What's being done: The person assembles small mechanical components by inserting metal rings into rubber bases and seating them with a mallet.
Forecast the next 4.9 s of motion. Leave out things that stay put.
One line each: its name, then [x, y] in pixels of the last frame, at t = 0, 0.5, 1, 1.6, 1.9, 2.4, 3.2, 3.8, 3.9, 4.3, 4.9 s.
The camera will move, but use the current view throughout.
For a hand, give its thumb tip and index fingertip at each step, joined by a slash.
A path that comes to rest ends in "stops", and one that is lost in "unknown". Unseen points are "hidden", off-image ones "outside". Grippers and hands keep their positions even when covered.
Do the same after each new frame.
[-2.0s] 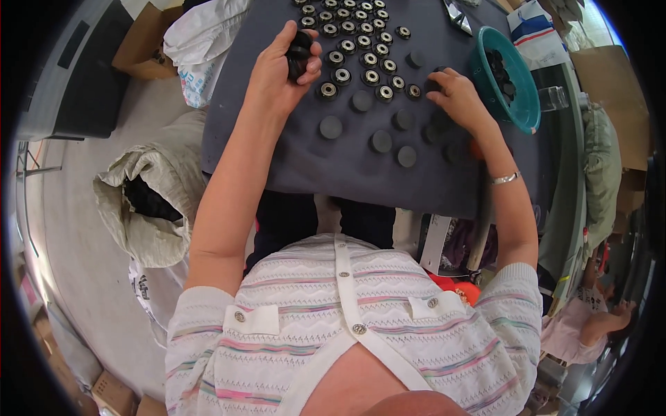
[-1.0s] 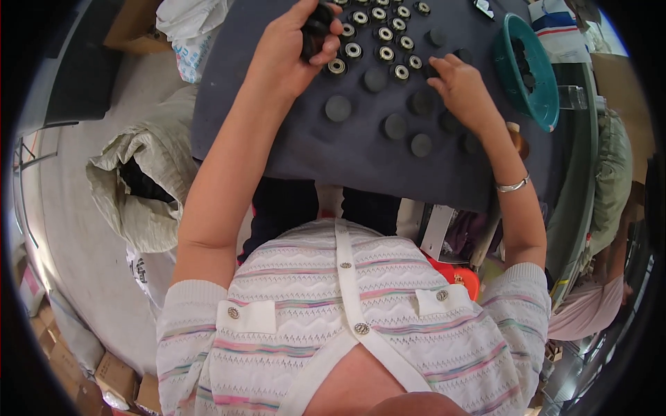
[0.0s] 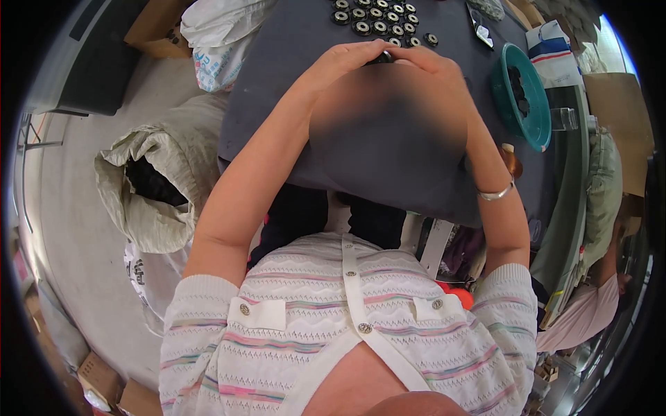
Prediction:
handful of black rubber caps: [381, 58] [357, 72] [348, 64] [356, 67] [347, 58] [356, 74] [349, 71] [352, 71] [354, 67] [344, 66] hidden
round black rubber cap: hidden [434, 60] [434, 90] hidden hidden hidden hidden hidden hidden hidden hidden
left hand: [378, 41]/[401, 57] [375, 36]/[393, 47] [348, 22]/[373, 44] [350, 23]/[379, 47] [337, 16]/[366, 34] [369, 29]/[389, 50] [368, 34]/[385, 40] [370, 36]/[388, 45] [367, 32]/[384, 44] [354, 26]/[377, 42] [353, 18]/[372, 30]
right hand: [396, 69]/[388, 54] [429, 71]/[428, 52] [436, 98]/[433, 79] [423, 71]/[431, 58] [388, 49]/[392, 31] [362, 67]/[355, 54] [418, 102]/[421, 85] [417, 103]/[416, 89] [417, 103]/[417, 91] [414, 99]/[423, 88] [352, 83]/[352, 60]

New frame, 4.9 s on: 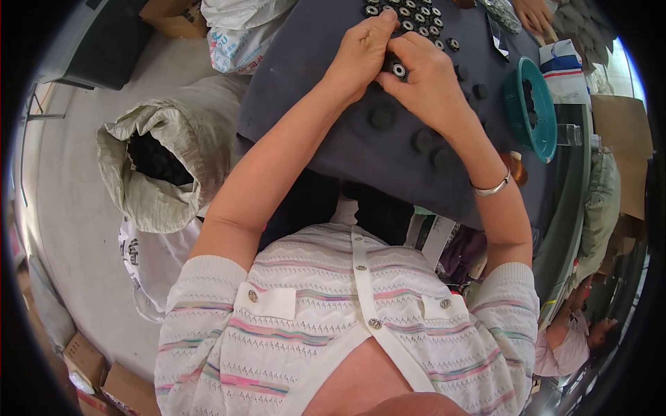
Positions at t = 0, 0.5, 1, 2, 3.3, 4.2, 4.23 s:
amber-headed mallet with wooden handle: [513, 182] [513, 182] [513, 182] [508, 203] [471, 194] [452, 179] [457, 174]
round black rubber cap: [391, 60] [432, 61] [386, 80] [376, 87] stops
left hand: [391, 14]/[403, 29] [399, 46]/[399, 44] [344, 56]/[348, 50] [339, 48]/[342, 42] unknown
right hand: [381, 76]/[384, 54] [427, 72]/[434, 55] [388, 90]/[381, 69] [521, 159]/[529, 158] [465, 203]/[488, 172] [457, 180]/[475, 145] [458, 179]/[477, 143]

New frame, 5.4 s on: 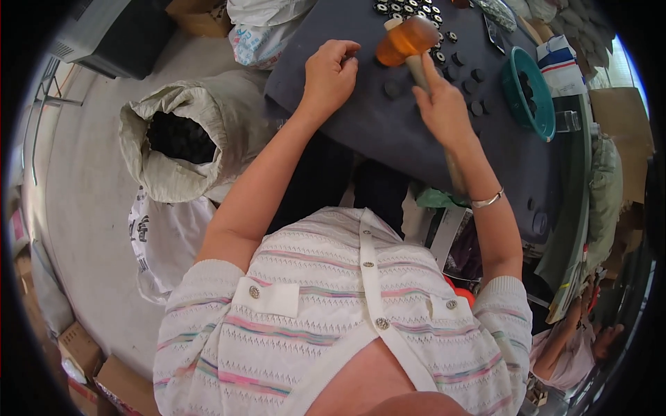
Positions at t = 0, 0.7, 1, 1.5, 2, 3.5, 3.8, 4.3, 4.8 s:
amber-headed mallet with wooden handle: [417, 71] [463, 77] [464, 78] [460, 92] [468, 96] [473, 88] [487, 83] [489, 103] [492, 102]
right hand: [418, 89]/[425, 56] [455, 96]/[468, 60] [448, 104]/[462, 67] [456, 104]/[467, 75] [464, 112]/[476, 81] [472, 98]/[487, 71] [477, 96]/[494, 68] [485, 114]/[498, 89] [490, 110]/[502, 86]

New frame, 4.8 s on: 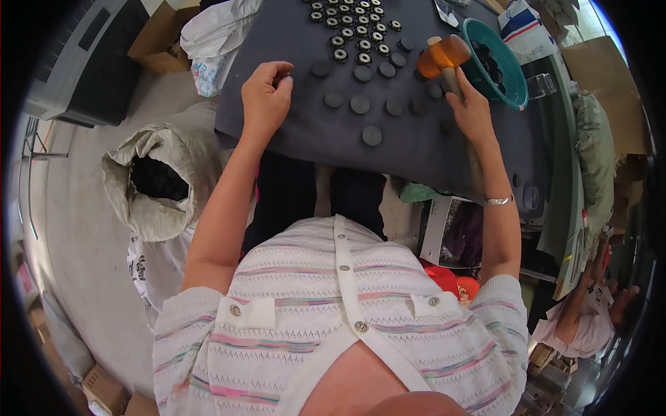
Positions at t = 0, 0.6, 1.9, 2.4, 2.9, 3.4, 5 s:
amber-headed mallet with wooden handle: [452, 83] [479, 91] [479, 139] [479, 139] [482, 138] [482, 146] [483, 139]
round black rubber cap: [398, 60] [398, 60] [398, 60] [394, 43] [289, 34] outside hidden
right hand: [451, 92]/[460, 64] [471, 105]/[484, 76] [477, 147]/[485, 128] stops

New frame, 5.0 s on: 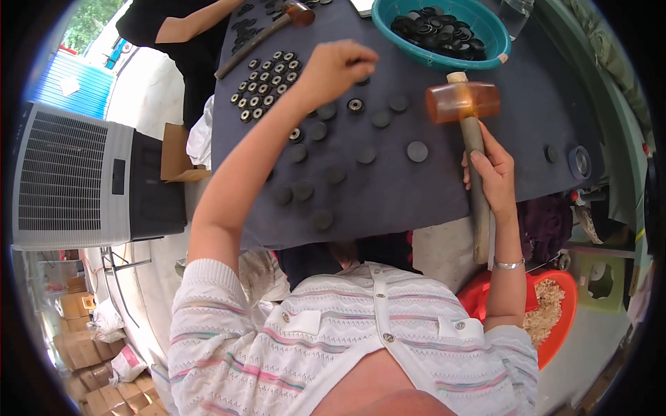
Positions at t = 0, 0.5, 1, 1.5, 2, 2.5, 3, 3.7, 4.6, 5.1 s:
amber-headed mallet with wooden handle: [472, 134] [470, 134] [470, 133] [470, 133] [470, 132] [469, 134] [385, 99] [381, 85] [389, 54] [389, 71]
left hand: [371, 68]/[373, 60] [358, 101]/[364, 91] [359, 110]/[368, 95] [364, 110]/[373, 95] [367, 111]/[373, 97] [347, 109]/[347, 84] [233, 138]/[220, 126] [243, 131]/[232, 119] stops
right hand: [473, 152]/[473, 120] [471, 151]/[471, 120] [471, 151]/[471, 120] [472, 150]/[472, 119] [472, 151]/[472, 120] [468, 151]/[469, 117] [393, 111]/[379, 67] [388, 116]/[372, 69] [391, 77]/[383, 33] [391, 79]/[383, 41]

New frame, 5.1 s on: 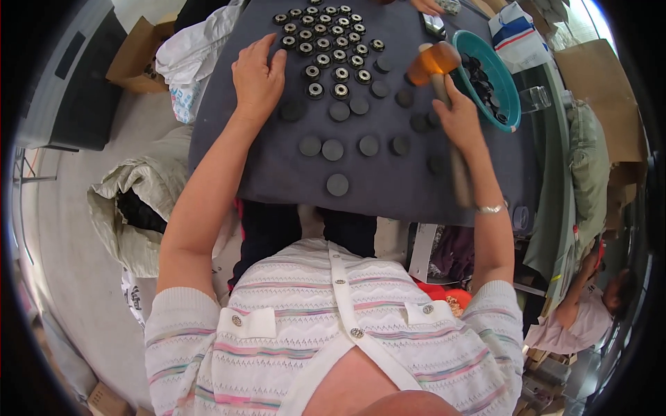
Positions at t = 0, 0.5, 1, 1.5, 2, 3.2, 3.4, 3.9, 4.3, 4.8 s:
amber-headed mallet with wooden handle: [441, 90] [416, 76] [428, 73] [436, 54] [440, 90] [461, 140] [458, 140] [463, 187] [465, 191] [422, 166]
left hand: [281, 52]/[274, 35] [281, 52]/[274, 37] [278, 50]/[270, 36] [277, 50]/[269, 37] [280, 49]/[272, 37] [276, 47]/[268, 35] [279, 44]/[270, 32] [274, 45]/[266, 34] stops
right hand: [440, 97]/[451, 68] [411, 85]/[419, 52] [422, 98]/[433, 58] [426, 71]/[440, 38] [436, 96]/[447, 70] [455, 147]/[471, 120] [454, 150]/[470, 124] [455, 201]/[474, 170] [453, 208]/[473, 178] [419, 187]/[433, 150]

